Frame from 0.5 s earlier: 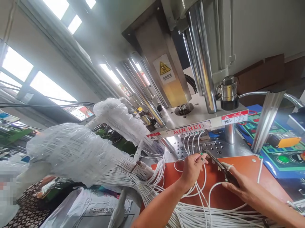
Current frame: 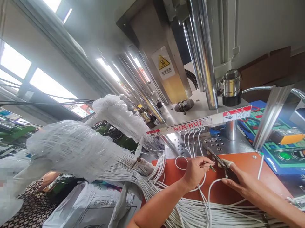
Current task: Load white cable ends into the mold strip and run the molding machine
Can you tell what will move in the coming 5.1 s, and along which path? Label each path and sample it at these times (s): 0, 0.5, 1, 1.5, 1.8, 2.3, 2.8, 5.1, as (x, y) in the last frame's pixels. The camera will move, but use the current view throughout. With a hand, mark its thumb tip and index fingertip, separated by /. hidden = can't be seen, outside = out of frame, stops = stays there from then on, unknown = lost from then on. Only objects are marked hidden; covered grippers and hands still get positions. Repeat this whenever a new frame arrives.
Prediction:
bunch of white cables with green ends: (202, 179) (208, 184) (206, 180) (200, 173) (200, 173) (204, 178) (205, 179) (204, 172)
left hand: (211, 164)/(213, 163) (217, 174)/(222, 173) (215, 168)/(217, 161) (203, 156)/(200, 154) (201, 155)/(199, 149) (208, 163)/(215, 164) (211, 164)/(216, 164) (209, 157)/(209, 158)
right hand: (225, 178)/(221, 169) (225, 177)/(225, 172) (225, 178)/(223, 168) (226, 178)/(221, 167) (227, 180)/(222, 173) (228, 180)/(225, 176) (226, 178)/(224, 171) unknown

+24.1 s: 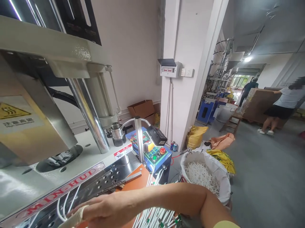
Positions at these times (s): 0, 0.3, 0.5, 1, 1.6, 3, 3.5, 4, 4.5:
metal mold strip: (125, 181) (125, 181) (125, 181) (125, 181) (121, 190) (107, 221) (107, 225) stops
right hand: outside outside outside outside (128, 193)/(126, 195) outside/(112, 223) outside/(112, 218) outside/(113, 220) outside/(113, 222)

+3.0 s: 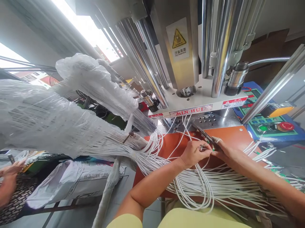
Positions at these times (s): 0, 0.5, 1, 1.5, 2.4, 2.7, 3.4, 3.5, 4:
bunch of white cables with green ends: (202, 171) (201, 166) (199, 164) (201, 166) (201, 164) (202, 162) stops
left hand: (211, 152)/(212, 152) (201, 138)/(203, 143) (204, 144)/(204, 151) (210, 150)/(207, 154) (210, 148)/(205, 151) (210, 146)/(206, 148) (205, 137)/(200, 136) (202, 136)/(198, 136) (202, 140)/(204, 147)

